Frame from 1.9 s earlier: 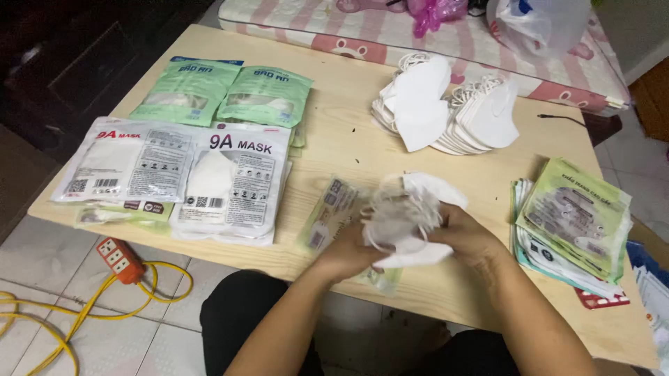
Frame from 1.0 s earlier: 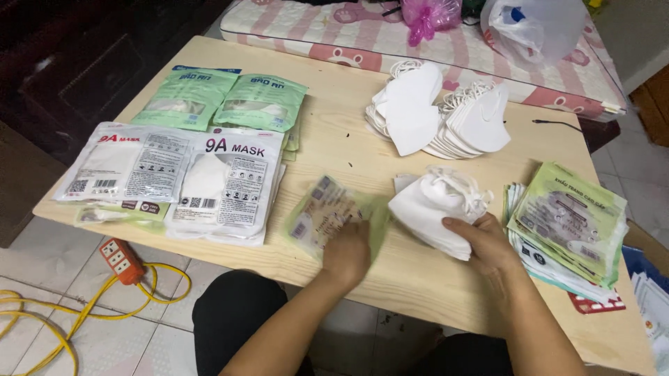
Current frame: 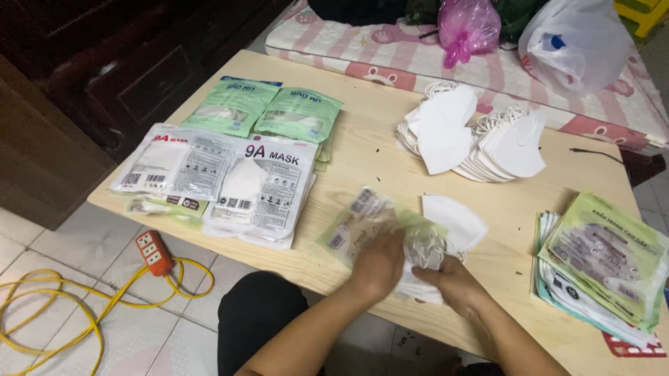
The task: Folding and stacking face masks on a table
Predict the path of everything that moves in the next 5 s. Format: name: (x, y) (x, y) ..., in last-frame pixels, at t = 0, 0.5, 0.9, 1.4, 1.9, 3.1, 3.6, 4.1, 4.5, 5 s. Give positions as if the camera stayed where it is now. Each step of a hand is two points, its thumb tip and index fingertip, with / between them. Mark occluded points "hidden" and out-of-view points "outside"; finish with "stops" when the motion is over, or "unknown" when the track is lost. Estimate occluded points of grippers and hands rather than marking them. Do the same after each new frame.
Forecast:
stack of white face masks: (420, 263) (380, 269) (400, 318) (419, 272) (425, 283) (404, 225) (315, 156) (243, 101) (246, 111) (247, 118)
light green mask pouch: (378, 238) (397, 269) (420, 306) (433, 247) (428, 266) (419, 202) (179, 106) (238, 98) (248, 109) (249, 116)
left hand: (401, 248)/(403, 230) (453, 308)/(461, 279) (418, 271)/(423, 266) (388, 225)/(390, 240) (395, 235)/(397, 230) (398, 243)/(388, 224) (169, 153)/(154, 137) (228, 109)/(240, 98) (261, 157)/(264, 111) (394, 242)/(403, 224)
right hand: (413, 271)/(409, 261) (424, 273)/(422, 268) (427, 282)/(428, 276) (472, 260)/(489, 219) (465, 249)/(460, 243) (510, 215)/(529, 193) unknown

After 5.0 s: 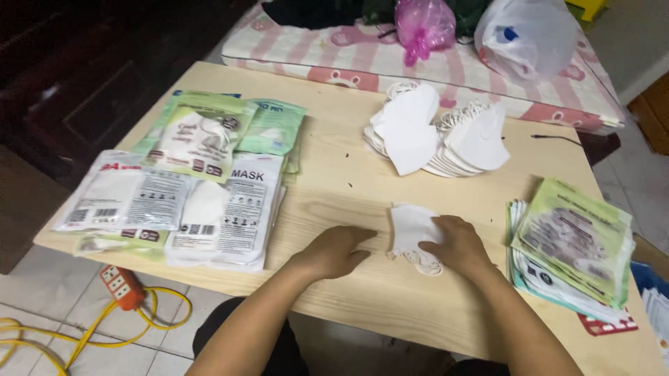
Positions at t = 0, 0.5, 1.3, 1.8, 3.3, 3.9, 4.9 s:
stack of white face masks: (416, 232) (414, 236) (417, 231) (421, 233) (388, 244) (364, 233) (359, 234)
left hand: (366, 251)/(373, 231) (368, 236)/(368, 226) (339, 216)/(346, 212) (350, 219)/(354, 224) (362, 219)/(372, 217) (346, 210)/(352, 204) (347, 213)/(354, 207)
right hand: (422, 243)/(434, 218) (425, 247)/(428, 235) (423, 237)/(435, 213) (442, 220)/(445, 213) (421, 229)/(415, 225) (426, 228)/(432, 210) (455, 216)/(453, 208)

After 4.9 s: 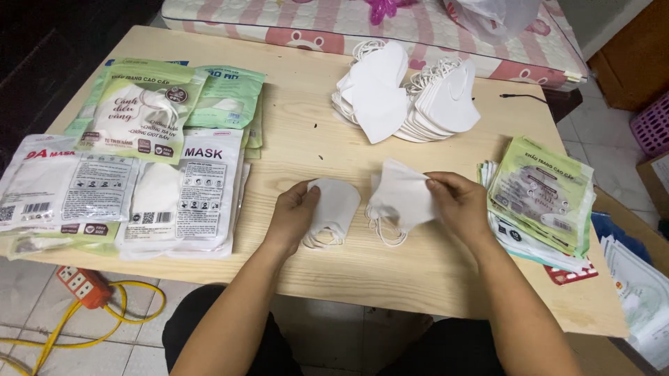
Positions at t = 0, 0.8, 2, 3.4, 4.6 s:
stack of white face masks: (331, 210) (356, 219) (358, 225) (359, 224) (329, 208)
left hand: (318, 189)/(325, 182) (329, 193)/(339, 189) (344, 201)/(349, 194) (342, 201)/(346, 192) (313, 189)/(317, 182)
right hand: (428, 183)/(426, 175) (384, 203)/(382, 198) (379, 211)/(375, 205) (379, 214)/(380, 202) (424, 190)/(428, 177)

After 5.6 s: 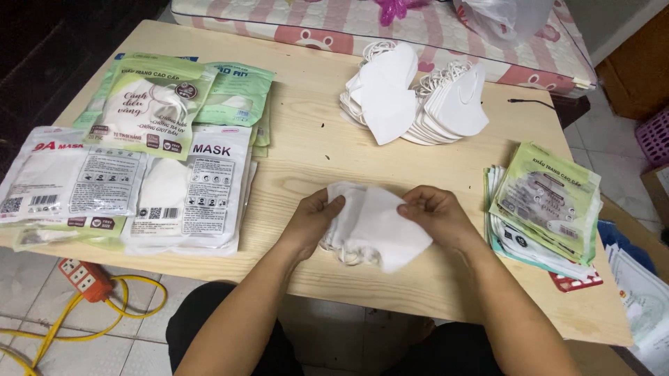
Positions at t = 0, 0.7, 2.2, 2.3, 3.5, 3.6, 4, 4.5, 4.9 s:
stack of white face masks: (368, 225) (347, 216) (378, 211) (384, 207) (356, 226) (352, 236) (351, 243) (351, 243) (342, 242)
left hand: (346, 198)/(351, 191) (337, 198)/(316, 178) (339, 188)/(339, 171) (329, 182)/(329, 171) (324, 190)/(340, 203) (321, 189)/(338, 211) (322, 186)/(338, 215) (325, 185)/(343, 210) (330, 188)/(345, 209)
right hand: (399, 212)/(401, 204) (381, 225)/(370, 199) (377, 231)/(377, 212) (381, 227)/(382, 207) (364, 243)/(368, 221) (359, 253)/(362, 230) (375, 240)/(365, 225) (372, 244)/(366, 209) (375, 242)/(364, 235)

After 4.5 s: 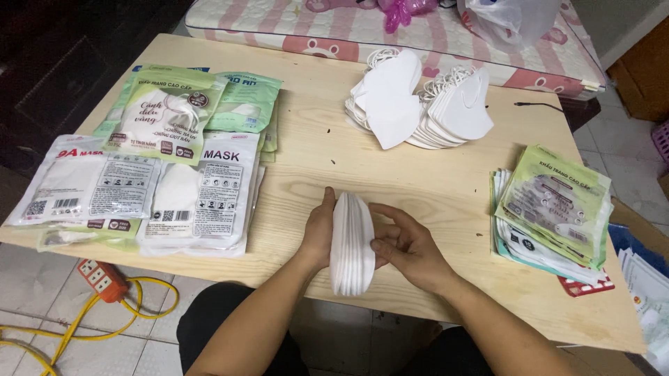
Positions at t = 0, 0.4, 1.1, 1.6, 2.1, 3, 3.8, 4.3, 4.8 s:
left hand: (328, 187)/(345, 211) (333, 190)/(348, 211) (339, 192)/(354, 214) stops
right hand: (372, 243)/(367, 210) (376, 242)/(366, 236) (366, 254)/(363, 245) (373, 247)/(366, 239) (374, 245)/(371, 208) (377, 239)/(366, 224) (372, 240)/(365, 224) (374, 241)/(370, 206) (374, 239)/(372, 205)

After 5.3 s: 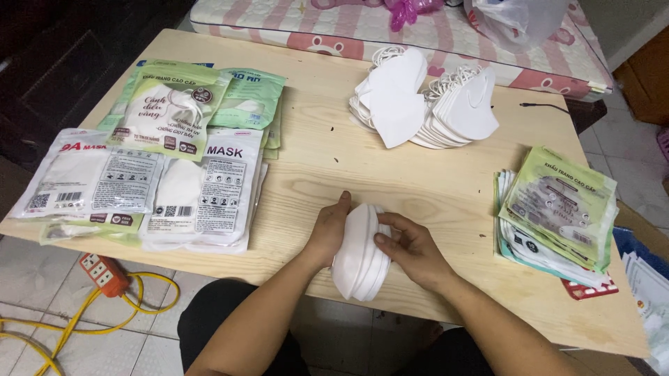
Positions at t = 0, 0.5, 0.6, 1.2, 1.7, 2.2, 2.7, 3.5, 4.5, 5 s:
stack of white face masks: (362, 252) (362, 251) (362, 250) (375, 205) (375, 211) (367, 201) (309, 165) (295, 157) (461, 199) (436, 213)
light green mask pouch: (559, 203) (559, 203) (559, 203) (559, 203) (559, 203) (559, 203) (559, 200) (490, 204) (388, 249) (355, 226)
left hand: (346, 192)/(356, 217) (345, 196)/(357, 219) (346, 194)/(355, 215) (372, 214)/(366, 198) (366, 231)/(351, 191) (349, 217)/(355, 202) (318, 181)/(307, 166) (306, 170)/(294, 159) (407, 250)/(395, 215) (384, 245)/(388, 224)
right hand: (379, 237)/(372, 215) (372, 242)/(378, 204) (377, 238)/(387, 196) (398, 222)/(405, 189) (386, 229)/(390, 211) (420, 221)/(420, 192) (526, 240)/(527, 216) (467, 224)/(463, 212) (459, 213)/(463, 199) (439, 225)/(441, 210)

